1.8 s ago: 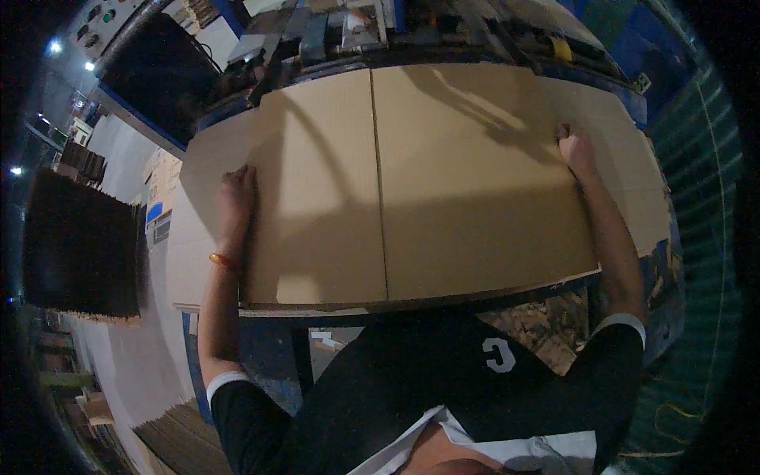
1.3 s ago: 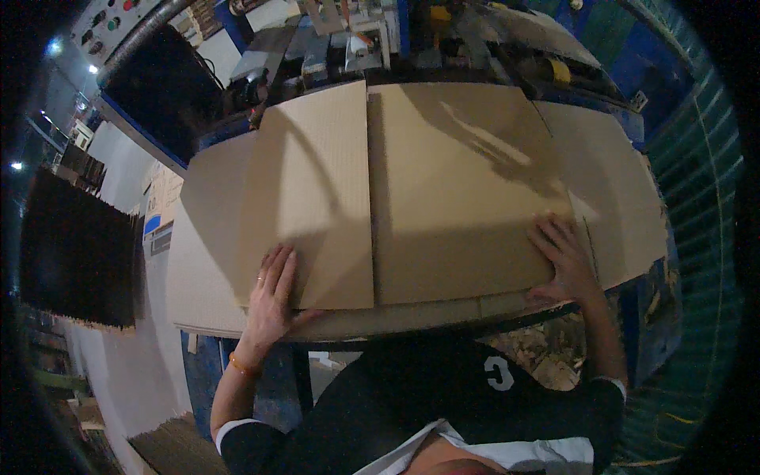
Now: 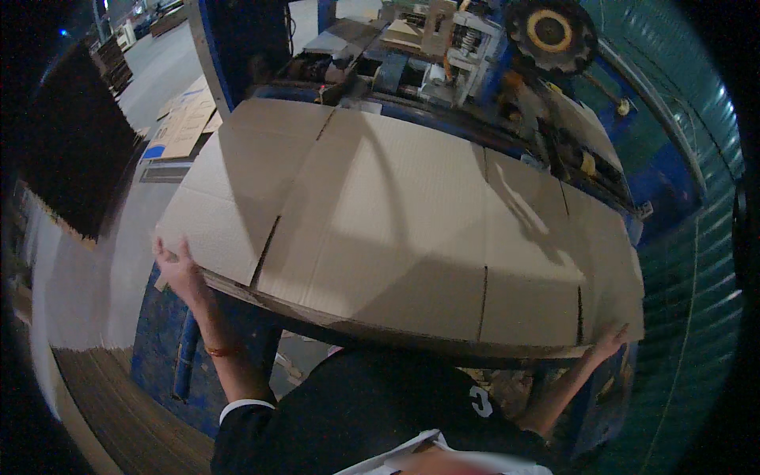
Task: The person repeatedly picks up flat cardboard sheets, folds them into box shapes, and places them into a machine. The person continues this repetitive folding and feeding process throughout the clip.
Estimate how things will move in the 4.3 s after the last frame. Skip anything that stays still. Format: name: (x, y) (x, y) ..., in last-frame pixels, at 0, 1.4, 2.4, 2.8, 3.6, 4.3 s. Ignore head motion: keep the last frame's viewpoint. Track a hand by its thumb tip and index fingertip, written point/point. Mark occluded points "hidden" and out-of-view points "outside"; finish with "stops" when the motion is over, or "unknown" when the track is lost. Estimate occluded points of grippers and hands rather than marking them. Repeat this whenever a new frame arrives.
brown cardboard sheet: (404, 226) (439, 174) hidden hidden hidden hidden
brown cardboard sheet: hidden (417, 276) (423, 237) (440, 241) (435, 229) (440, 168)
left hand: (180, 240)/(161, 237) (337, 206)/(363, 182) (180, 217)/(153, 219) (163, 221)/(165, 214) (313, 287)/(340, 265) (339, 197)/(355, 167)
right hand: (614, 324)/(624, 323) (521, 272)/(529, 240) (621, 327)/(627, 328) (643, 326)/(653, 319) (498, 335)/(491, 322) (499, 257)/(507, 221)

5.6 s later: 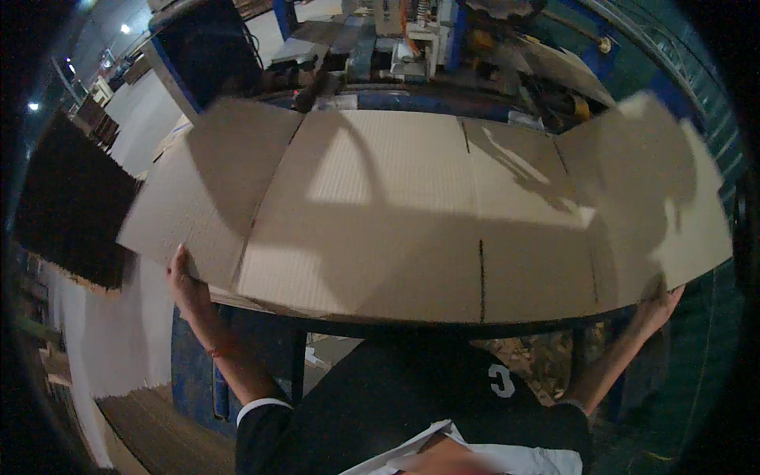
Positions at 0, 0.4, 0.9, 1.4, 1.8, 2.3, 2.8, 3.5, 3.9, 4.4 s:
brown cardboard sheet: (422, 220) (437, 212) (430, 213) (431, 151) (418, 117) (327, 52) hidden hidden hidden hidden
brown cardboard sheet: hidden (231, 206) (231, 206) (231, 206) (231, 206) (231, 206) (322, 241) (425, 214) (432, 212) (424, 134)
left hand: (184, 261)/(178, 249) (296, 279)/(302, 258) (329, 300)/(348, 277) (339, 207)/(355, 175) (364, 144)/(367, 112) (228, 236)/(187, 248) (205, 274)/(180, 277) (305, 295)/(309, 270) (324, 293)/(345, 267) (339, 178)/(348, 144)
right hand: (660, 280)/(672, 269) (568, 331)/(576, 317) (523, 324)/(515, 312) (527, 239)/(527, 204) (522, 173)/(523, 150) (618, 244)/(636, 234) (649, 272)/(658, 266) (542, 317)/(540, 308) (530, 306)/(523, 293) (522, 200)/(521, 170)

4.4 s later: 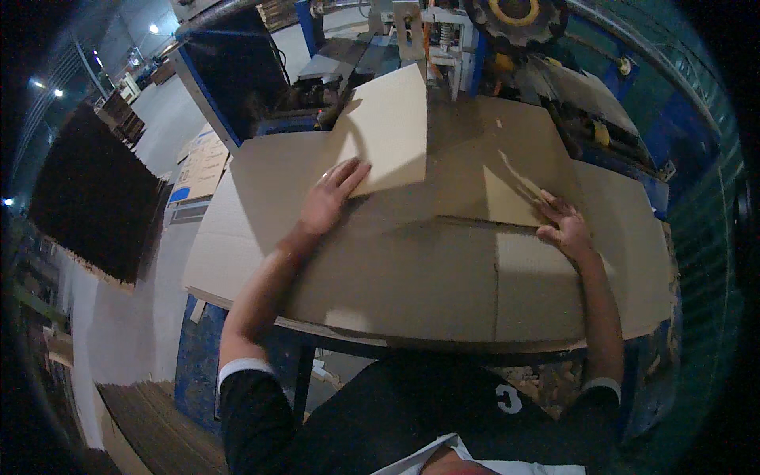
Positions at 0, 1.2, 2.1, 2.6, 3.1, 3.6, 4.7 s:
brown cardboard sheet: (433, 261) (390, 243) (419, 258) (440, 235) (446, 231) (450, 232) (424, 160)
left hand: (358, 200)/(369, 166) (199, 282)/(191, 280) (287, 303)/(288, 275) (344, 304)/(372, 282) (293, 181)/(290, 184) (303, 180)/(300, 184) (380, 202)/(383, 167)
right hand: (540, 232)/(541, 201) (666, 315)/(669, 302) (560, 363)/(572, 353) (530, 333)/(520, 316) (597, 221)/(589, 224) (588, 216)/(591, 221) (549, 243)/(552, 209)

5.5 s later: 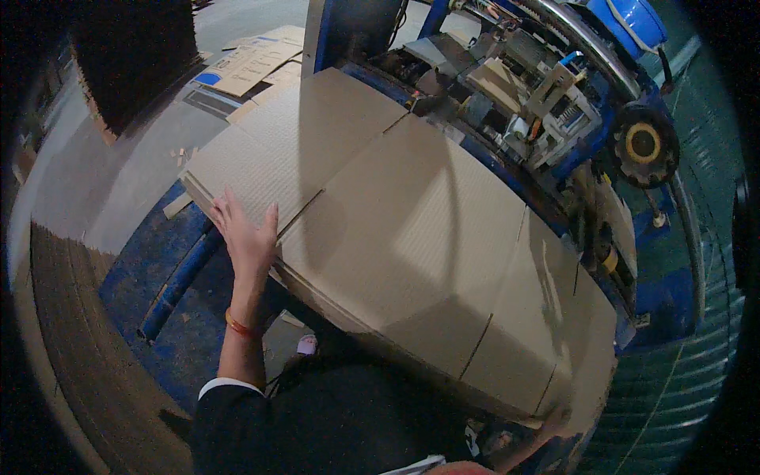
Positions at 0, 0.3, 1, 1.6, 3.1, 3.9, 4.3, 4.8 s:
brown cardboard sheet: (410, 243) (407, 246) (461, 287) (486, 250) hidden hidden hidden hidden
brown cardboard sheet: hidden hidden (297, 151) (297, 151) (465, 285) (467, 289) (477, 259) (504, 193)
left hand: (270, 209)/(225, 189) (205, 187)/(191, 177) (295, 263)/(310, 242) (347, 243)/(391, 227) (193, 126)/(194, 111) (348, 310)/(377, 298) (367, 266)/(406, 259) (430, 160)/(461, 154)
right hand: (560, 403)/(567, 404) (587, 414)/(594, 415) (484, 416)/(493, 406) (512, 370)/(530, 339) (573, 428)/(575, 440) (477, 409)/(475, 403) (492, 378)/(513, 344) (523, 274)/(542, 254)

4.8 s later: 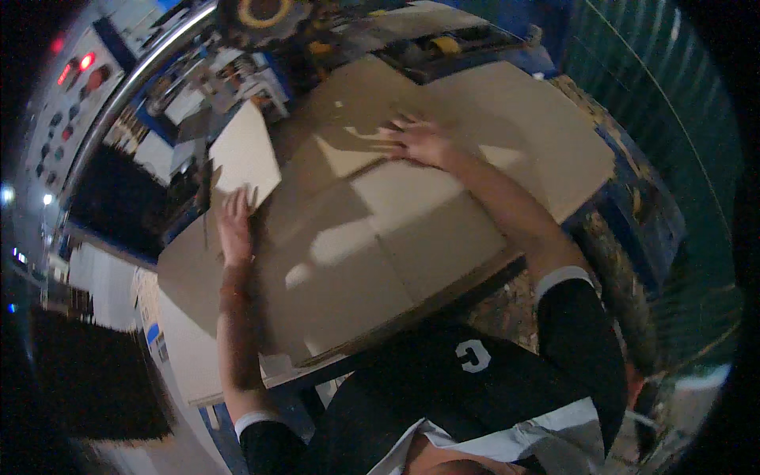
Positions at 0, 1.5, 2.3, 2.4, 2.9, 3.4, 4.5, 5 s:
brown cardboard sheet: (362, 237) (344, 252) (325, 210) (316, 187) (298, 117) hidden hidden hidden
brown cardboard sheet: hidden hidden (372, 304) (372, 304) (372, 304) (330, 241) (337, 236) (330, 216)
left hand: (242, 216)/(246, 186) (190, 379)/(188, 368) (255, 323)/(252, 294) (248, 295)/(242, 267) (198, 296)/(171, 282) (197, 375)/(185, 387) (291, 344)/(293, 319) (281, 321)/(272, 290)
right hand: (389, 161)/(381, 130) (560, 235)/(566, 211) (452, 243)/(434, 199) (433, 220)/(415, 176) (477, 144)/(496, 112) (581, 153)/(591, 150) (470, 273)/(449, 266) (469, 242)/(450, 212)

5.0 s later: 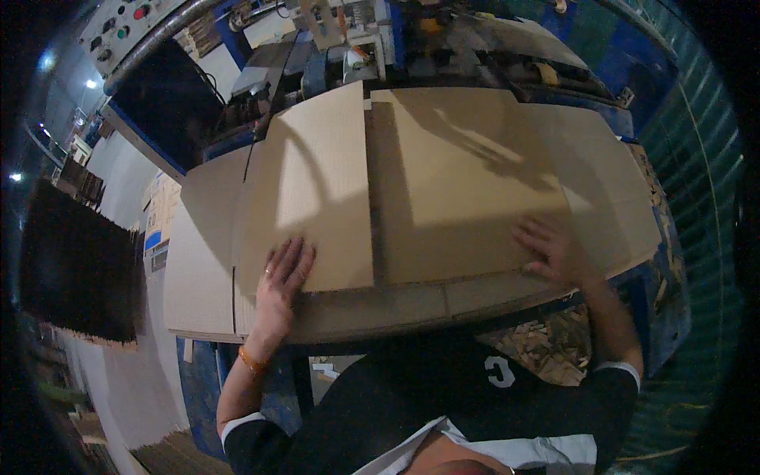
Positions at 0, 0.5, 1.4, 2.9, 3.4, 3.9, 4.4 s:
brown cardboard sheet: (401, 192) (401, 99) hidden hidden hidden hidden hidden
brown cardboard sheet: (404, 303) (404, 303) (427, 200) (398, 132) (385, 80) hidden hidden
left hand: (308, 283)/(313, 248) (288, 168)/(283, 132) (168, 307)/(157, 314) (298, 191)/(301, 161) (275, 207)/(244, 178) (182, 310)/(176, 312) (170, 304)/(172, 298)
right hand: (524, 269)/(517, 234) (507, 158)/(517, 137) (664, 191)/(666, 183) (481, 186)/(476, 150) (506, 178)/(509, 154) (626, 230)/(637, 226) (670, 229)/(681, 215)

